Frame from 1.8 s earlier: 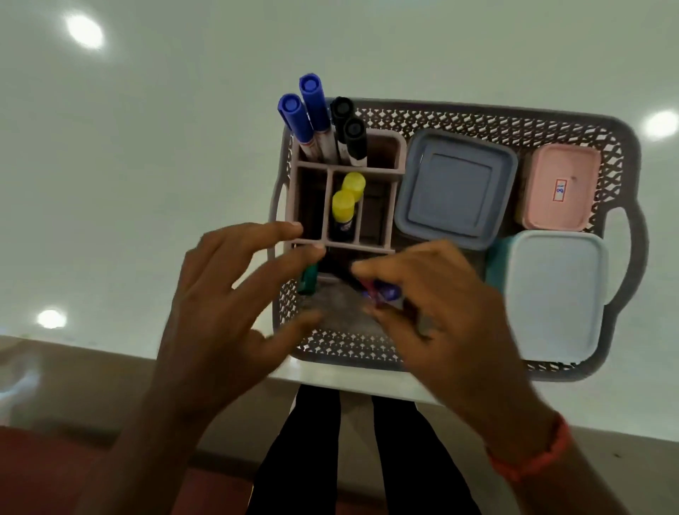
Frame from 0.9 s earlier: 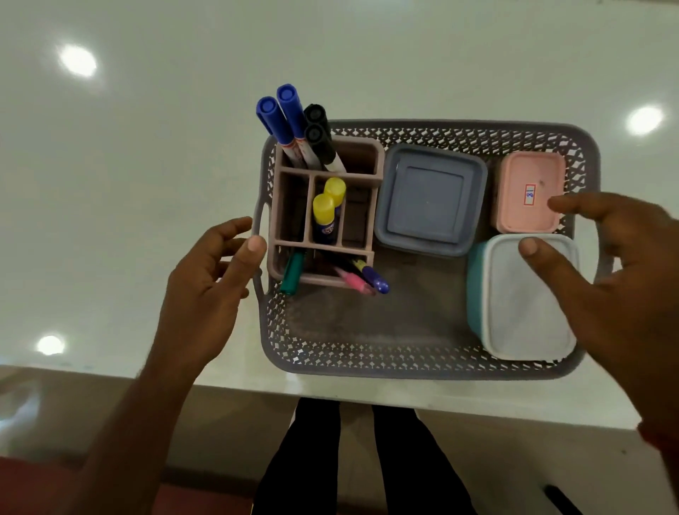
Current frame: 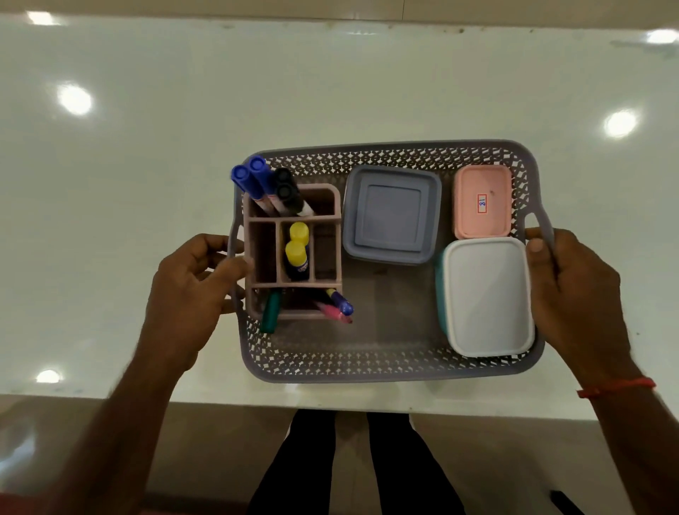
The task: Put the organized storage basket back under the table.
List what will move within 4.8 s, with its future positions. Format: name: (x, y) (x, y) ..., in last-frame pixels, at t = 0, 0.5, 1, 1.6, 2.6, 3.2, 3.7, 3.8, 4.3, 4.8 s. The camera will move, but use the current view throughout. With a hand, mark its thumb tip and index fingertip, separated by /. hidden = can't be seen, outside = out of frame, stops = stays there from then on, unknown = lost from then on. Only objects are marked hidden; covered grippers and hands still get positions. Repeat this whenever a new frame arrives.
gray plastic storage basket: (388, 263) (392, 273) (389, 309) hidden hidden hidden hidden hidden hidden hidden
left hand: (250, 256)/(246, 247) (241, 236)/(234, 270) (113, 243)/(129, 294) unknown
right hand: (540, 241)/(528, 245) (546, 240)/(548, 270) (646, 247)/(647, 299) unknown

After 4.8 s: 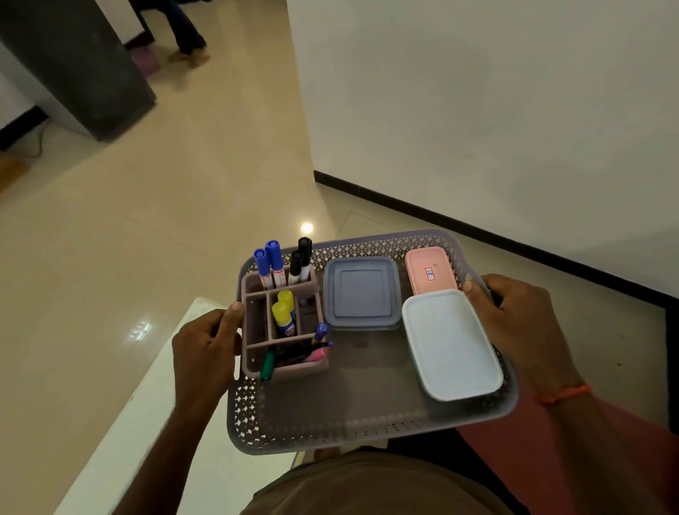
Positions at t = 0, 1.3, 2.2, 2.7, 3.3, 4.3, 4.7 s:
gray plastic storage basket: (368, 342) (359, 147) (294, 78) (225, 78) (152, 86) (108, 103) (103, 116)
left hand: (234, 303)/(251, 327) (265, 160)/(279, 181) (227, 109)/(246, 127) (162, 114)/(182, 131) (91, 124)/(116, 140) (53, 142)/(81, 157) (47, 158)/(77, 171)
right hand: (467, 282)/(473, 309) (401, 97)/(406, 109) (307, 30)/(316, 41) (231, 31)/(241, 42) (153, 43)/(164, 52) (105, 64)/(112, 73) (101, 76)/(112, 82)

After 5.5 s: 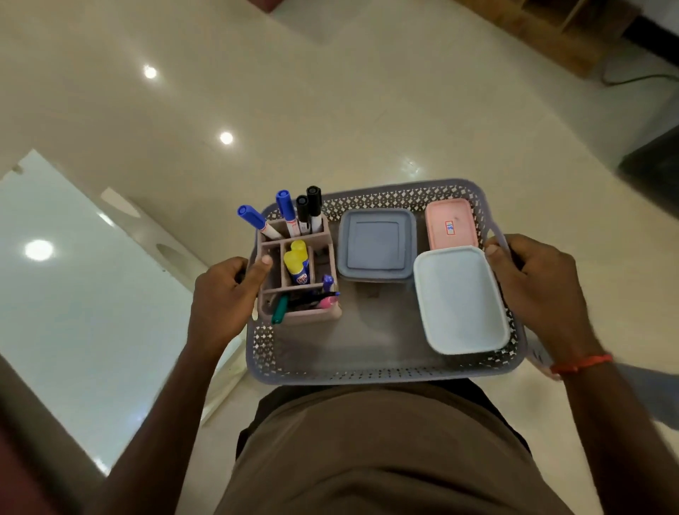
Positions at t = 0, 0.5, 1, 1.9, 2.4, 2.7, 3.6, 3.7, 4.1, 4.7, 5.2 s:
gray plastic storage basket: (382, 282) (389, 172) (330, 72) outside outside outside outside outside outside (106, 71) (136, 132)
left hand: (264, 253)/(261, 283) (277, 180)/(280, 207) (231, 99)/(238, 126) (223, 11)/(246, 46) (180, 19)/(203, 39) (153, 26)/(178, 43) (92, 17)/(146, 31) (99, 22)/(152, 43) (129, 37)/(156, 32) (154, 149)/(170, 139) (197, 202)/(186, 203)
right hand: (493, 244)/(491, 268) (485, 109)/(479, 131) outside/(398, 9) outside outside outside outside outside outside (47, 20)/(35, 32) (79, 76)/(72, 90)

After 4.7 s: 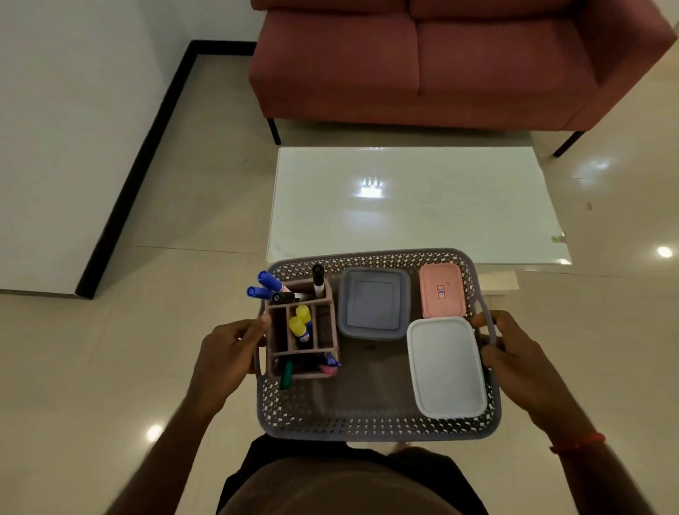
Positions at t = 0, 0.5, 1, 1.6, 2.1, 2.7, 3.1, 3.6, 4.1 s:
gray plastic storage basket: (377, 346) (356, 324) (354, 312) (353, 320) (347, 325) (350, 304) (350, 297) (349, 287) (351, 278)
left hand: (264, 312)/(276, 333) (259, 309)/(268, 302) (283, 305)/(288, 302) (298, 316)/(303, 318) (301, 321)/(305, 321) (314, 297)/(317, 300) (317, 294)/(316, 298) (314, 282)/(319, 288) (322, 359)/(323, 353)
right hand: (487, 350)/(469, 328) (456, 331)/(439, 312) (426, 314)/(417, 307) (404, 329)/(398, 319) (388, 340)/(385, 329) (385, 319)/(384, 307) (383, 306)/(383, 297) (380, 293)/(377, 298) (379, 272)/(380, 273)

